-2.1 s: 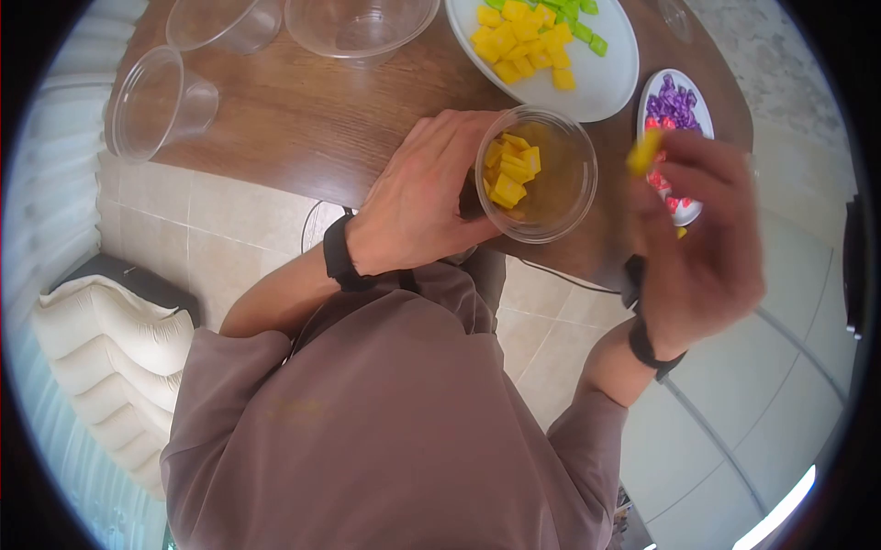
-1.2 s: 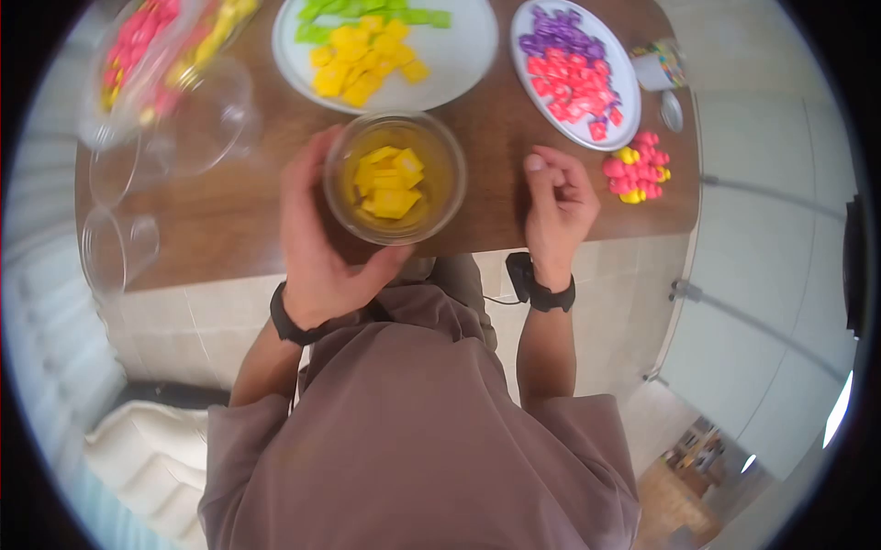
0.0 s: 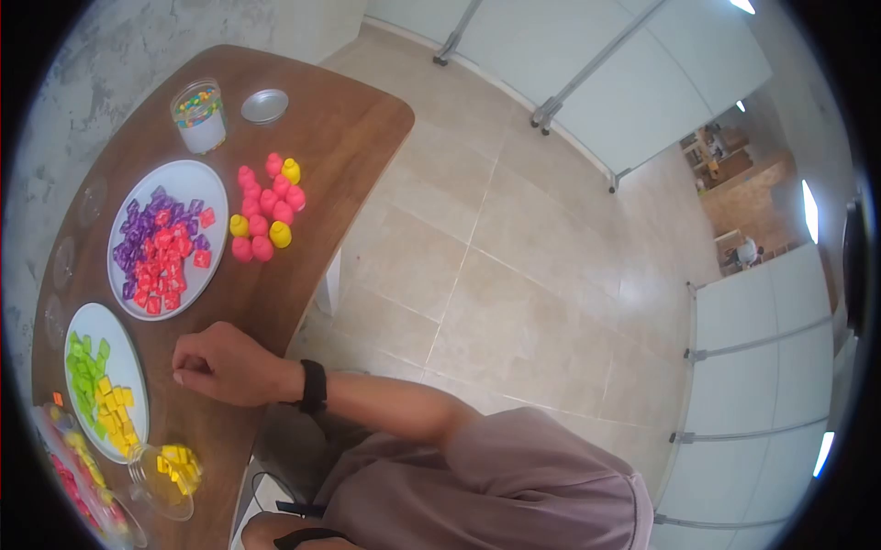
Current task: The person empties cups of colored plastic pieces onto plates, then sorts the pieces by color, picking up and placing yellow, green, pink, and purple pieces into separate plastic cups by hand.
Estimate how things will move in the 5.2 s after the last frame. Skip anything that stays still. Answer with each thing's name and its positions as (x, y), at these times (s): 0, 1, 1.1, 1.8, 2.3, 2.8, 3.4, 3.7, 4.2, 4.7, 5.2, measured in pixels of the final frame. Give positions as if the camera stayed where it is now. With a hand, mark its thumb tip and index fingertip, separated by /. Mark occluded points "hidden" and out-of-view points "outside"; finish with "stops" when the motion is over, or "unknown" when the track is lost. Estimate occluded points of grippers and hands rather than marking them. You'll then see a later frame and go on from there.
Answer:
right hand: (184, 377)/(185, 367) (189, 361)/(188, 357) (190, 361)/(190, 356) (196, 327)/(202, 322) (187, 349)/(191, 347) (190, 350)/(193, 346) (193, 357)/(191, 354) (198, 355)/(198, 351) stops

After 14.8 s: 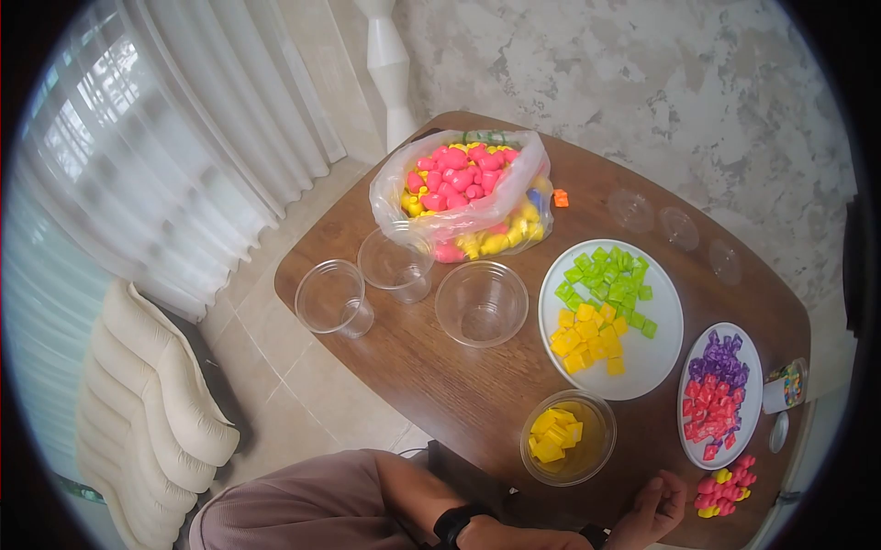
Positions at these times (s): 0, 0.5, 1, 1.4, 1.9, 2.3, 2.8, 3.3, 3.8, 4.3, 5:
right hand: (659, 475)/(658, 471) (658, 476)/(659, 470) (662, 479)/(666, 475) (651, 483)/(660, 476) (651, 480)/(659, 476) (663, 481)/(668, 471) (665, 468)/(667, 464) (661, 470)/(663, 464) (651, 473)/(654, 469) (639, 480)/(645, 475) (621, 479)/(623, 476)

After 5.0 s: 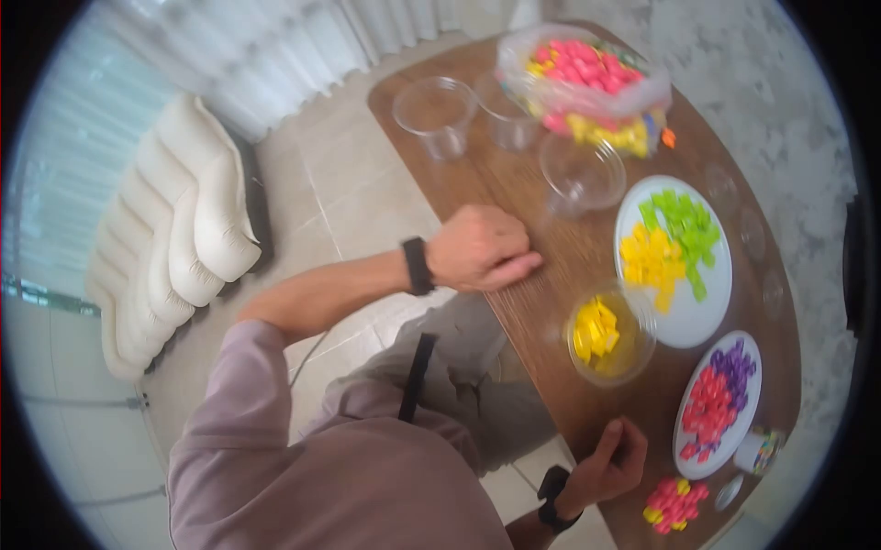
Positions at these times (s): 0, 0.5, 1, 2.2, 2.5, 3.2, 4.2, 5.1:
left hand: (534, 260)/(502, 257) (538, 265)/(510, 260) (586, 279)/(581, 268) (650, 263)/(660, 248) (661, 260)/(670, 249) (645, 331)/(662, 322) (647, 229)/(658, 233) (666, 302)/(668, 296)
right hand: (618, 422)/(620, 421) (619, 414)/(622, 413) (616, 422)/(620, 419) (622, 463)/(625, 466) (622, 464)/(626, 468) (621, 456)/(627, 458) (613, 461)/(613, 472) (620, 458)/(625, 461)

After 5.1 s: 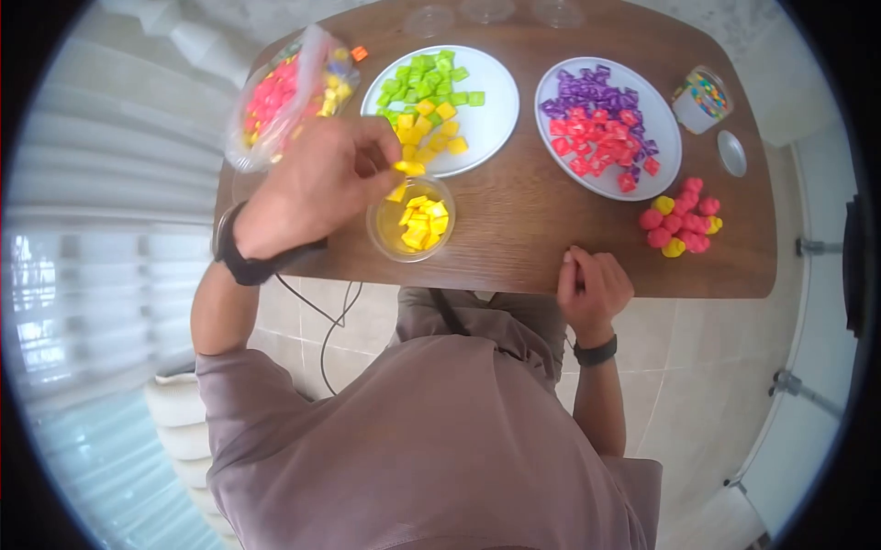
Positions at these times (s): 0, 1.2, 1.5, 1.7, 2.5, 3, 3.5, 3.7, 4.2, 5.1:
smartphone: hidden hidden hidden (563, 404) (603, 347) (576, 396) hidden hidden hidden hidden
left hand: (387, 173)/(389, 167) (435, 322)/(431, 331) (441, 330)/(440, 331) (444, 333)/(441, 332) (556, 376)/(548, 367) (556, 374)/(552, 369) (562, 395)/(559, 388) (563, 386)/(562, 383) (554, 402)/(554, 393) (514, 342)/(506, 336)
right hand: (573, 255)/(575, 253) (549, 409)/(552, 411) (537, 384)/(546, 367) (564, 413)/(558, 415) (630, 341)/(594, 330) (569, 418)/(570, 408) (546, 406)/(552, 393) (544, 411)/(553, 379) (553, 374)/(561, 354) (547, 192)/(537, 169)

